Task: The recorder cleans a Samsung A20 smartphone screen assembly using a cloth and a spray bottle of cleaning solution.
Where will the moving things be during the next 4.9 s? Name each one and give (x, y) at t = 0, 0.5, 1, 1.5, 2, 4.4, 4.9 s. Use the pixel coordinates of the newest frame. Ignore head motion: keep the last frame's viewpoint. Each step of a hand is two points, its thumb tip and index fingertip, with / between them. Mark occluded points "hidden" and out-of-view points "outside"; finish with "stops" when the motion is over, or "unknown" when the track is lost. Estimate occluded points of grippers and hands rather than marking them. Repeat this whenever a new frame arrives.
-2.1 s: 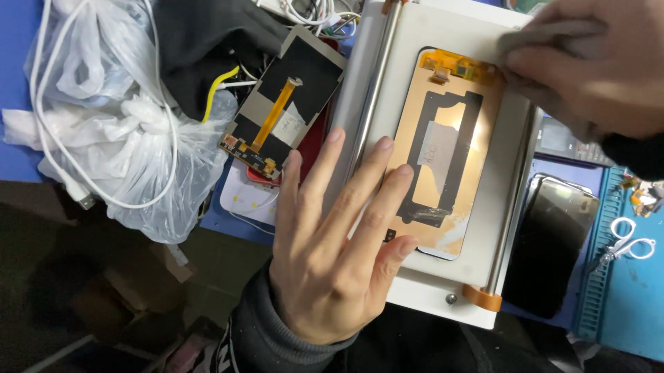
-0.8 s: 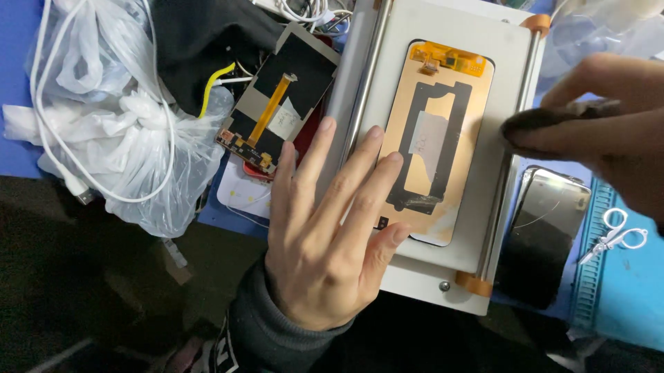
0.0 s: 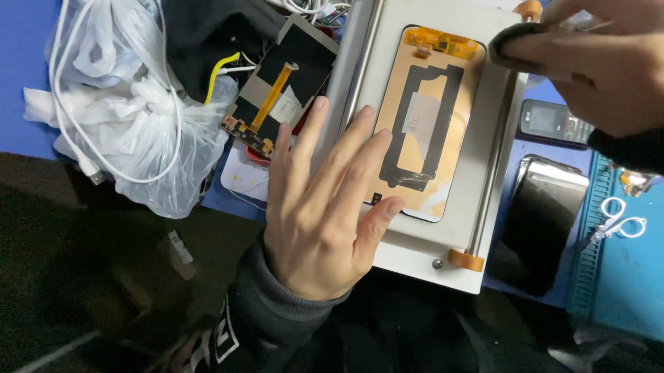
dirty grey cleaning cloth: (517, 44) (515, 58) (506, 80) (506, 53) (497, 97) outside outside
left hand: (399, 198)/(380, 136) (399, 202)/(380, 134) (399, 203)/(380, 134) (400, 204)/(380, 135) (397, 204)/(378, 134) (360, 188)/(348, 119) (349, 198)/(341, 134)
right hand: (524, 65)/(507, 46) (503, 78)/(501, 70) (513, 101)/(498, 80) (507, 94)/(500, 79) (502, 115)/(498, 102) outside outside

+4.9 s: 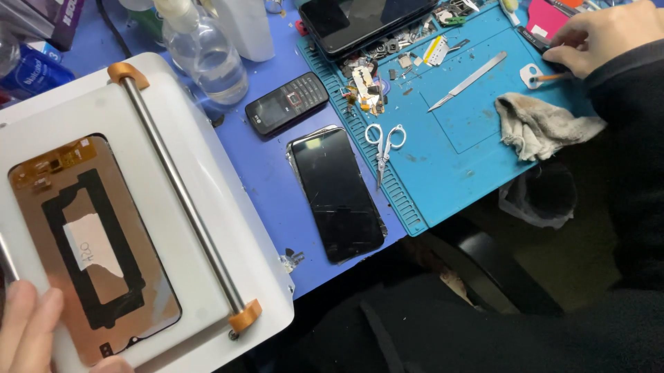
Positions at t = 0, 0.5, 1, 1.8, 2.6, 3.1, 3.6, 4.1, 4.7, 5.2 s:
black tweezers: (539, 44) hidden hidden (195, 128) (197, 138) (206, 138) (205, 136) (200, 135) (199, 141) (221, 139)
left hand: (112, 346)/(60, 296) (46, 371)/(6, 310) (76, 368)/(58, 303) (137, 342)/(105, 308) (127, 334)/(99, 308) (127, 333)/(96, 308) (130, 331)/(93, 309) (129, 335)/(96, 309) (127, 334)/(90, 309) (136, 333)/(97, 307)

